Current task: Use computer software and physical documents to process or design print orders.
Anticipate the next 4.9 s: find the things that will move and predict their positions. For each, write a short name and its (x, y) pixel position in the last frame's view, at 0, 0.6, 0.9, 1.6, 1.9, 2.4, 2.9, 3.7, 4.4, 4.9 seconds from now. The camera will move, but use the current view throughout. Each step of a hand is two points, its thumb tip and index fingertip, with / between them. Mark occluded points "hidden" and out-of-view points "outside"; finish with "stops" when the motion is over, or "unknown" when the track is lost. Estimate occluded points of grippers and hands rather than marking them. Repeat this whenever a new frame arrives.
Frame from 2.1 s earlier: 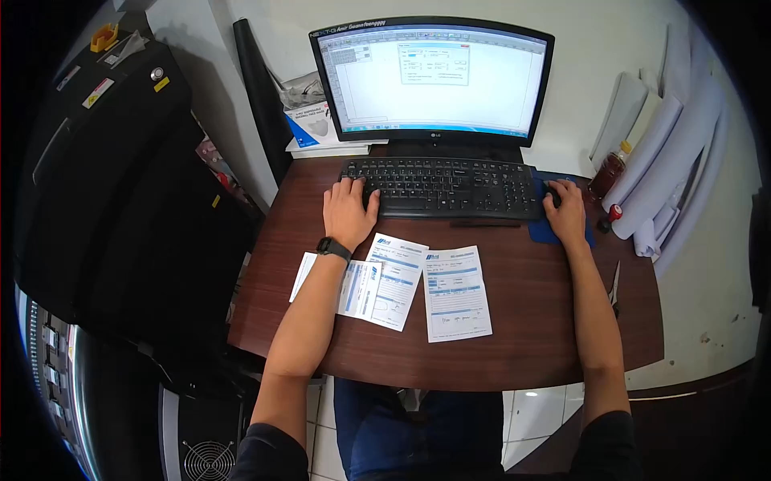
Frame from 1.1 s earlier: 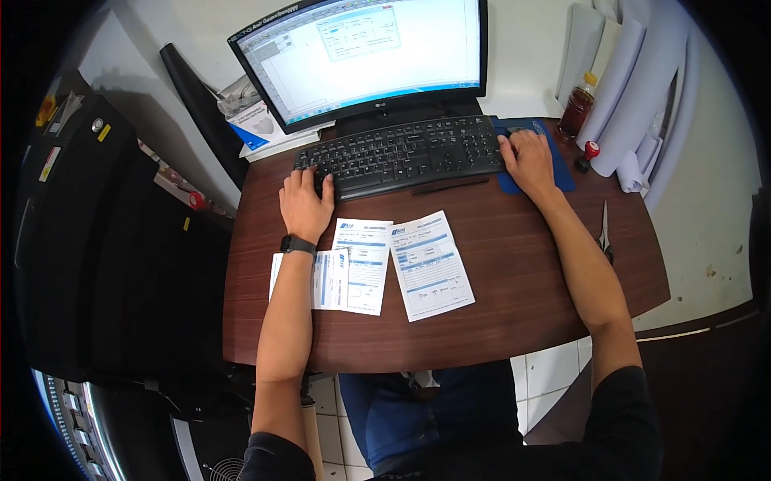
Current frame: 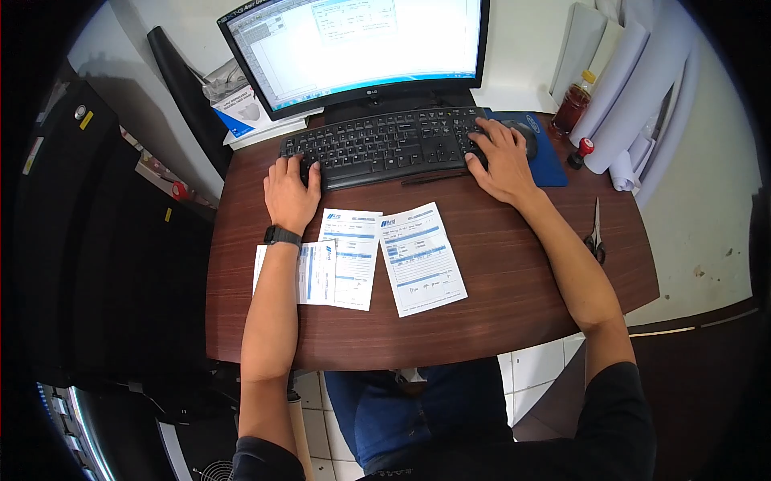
white and blue order form: (300, 273) (300, 273) (300, 273) (300, 273) (300, 273) (300, 273) (301, 275) (279, 281) (299, 272) (299, 272)
white and blue order form: (348, 259) (348, 259) (348, 259) (348, 259) (348, 259) (348, 259) (358, 261) (367, 261) stops
left hand: (314, 165)/(300, 157) (313, 164)/(300, 157) (286, 166)/(280, 161) (278, 170)/(279, 159) (279, 169)/(279, 158) (274, 152)/(257, 142) (354, 306)/(351, 286) (296, 294)/(283, 290) (247, 168)/(249, 171) (256, 169)/(255, 169)
right hand: (474, 154)/(476, 138) (470, 161)/(469, 144) (473, 156)/(471, 139) (479, 150)/(476, 132) (477, 149)/(475, 132) (482, 143)/(482, 127) (483, 137)/(483, 123) (484, 138)/(483, 126) (469, 156)/(469, 143) (476, 150)/(476, 137)

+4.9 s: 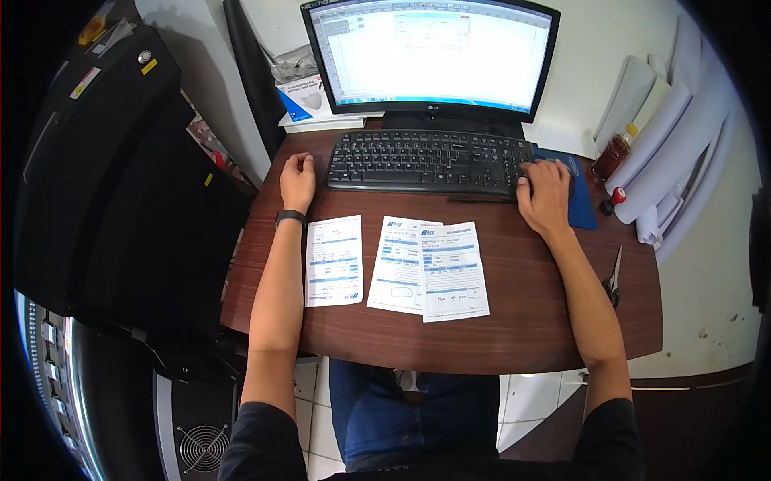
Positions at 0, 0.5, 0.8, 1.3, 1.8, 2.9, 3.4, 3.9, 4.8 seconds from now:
left hand: (308, 156)/(307, 156) (316, 157)/(314, 156) (326, 158)/(322, 157) (326, 159)/(322, 158) (320, 158)/(317, 157) (319, 158)/(316, 157) unknown
right hand: (521, 181)/(523, 169) (554, 171)/(560, 157) stops

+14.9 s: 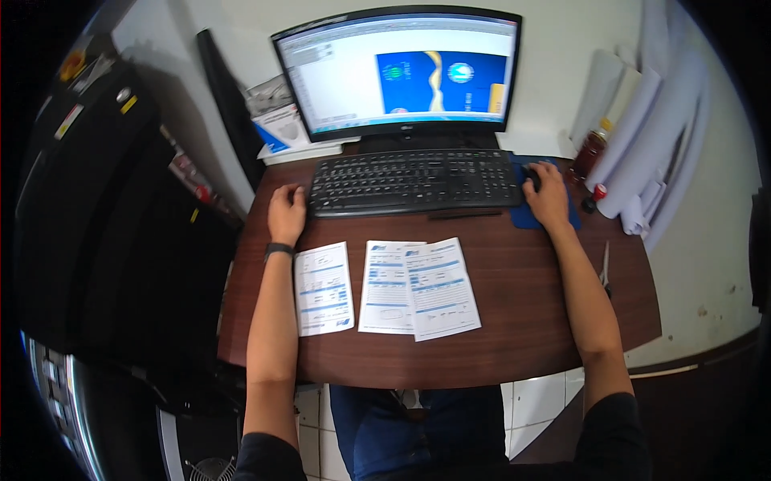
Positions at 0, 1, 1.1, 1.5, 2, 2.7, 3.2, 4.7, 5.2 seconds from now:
left hand: (298, 189)/(296, 187) (297, 191)/(294, 192) (298, 190)/(296, 192) (295, 190)/(293, 191) (295, 190)/(293, 191) (296, 189)/(293, 191) (296, 189)/(293, 191) (295, 190)/(293, 191) (314, 192)/(313, 186)

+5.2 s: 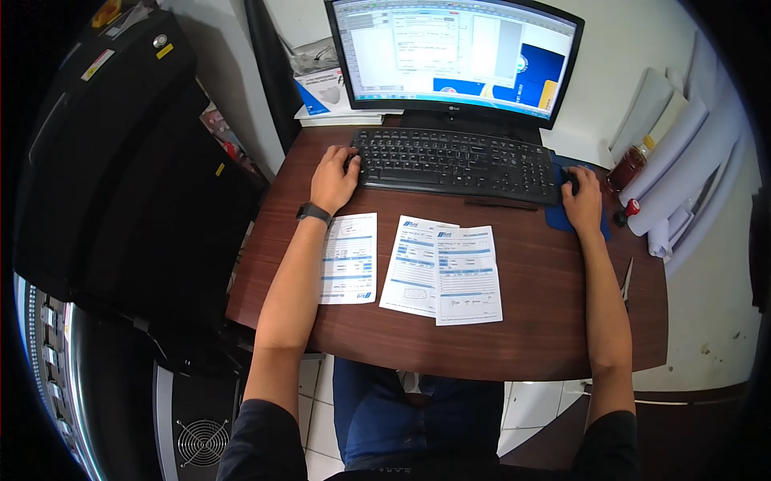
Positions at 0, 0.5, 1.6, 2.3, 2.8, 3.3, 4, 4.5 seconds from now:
left hand: (357, 157)/(356, 152) (357, 158)/(356, 153) (357, 157)/(355, 151) (364, 161)/(365, 152) (378, 154)/(361, 143) (378, 158)/(358, 141) unknown

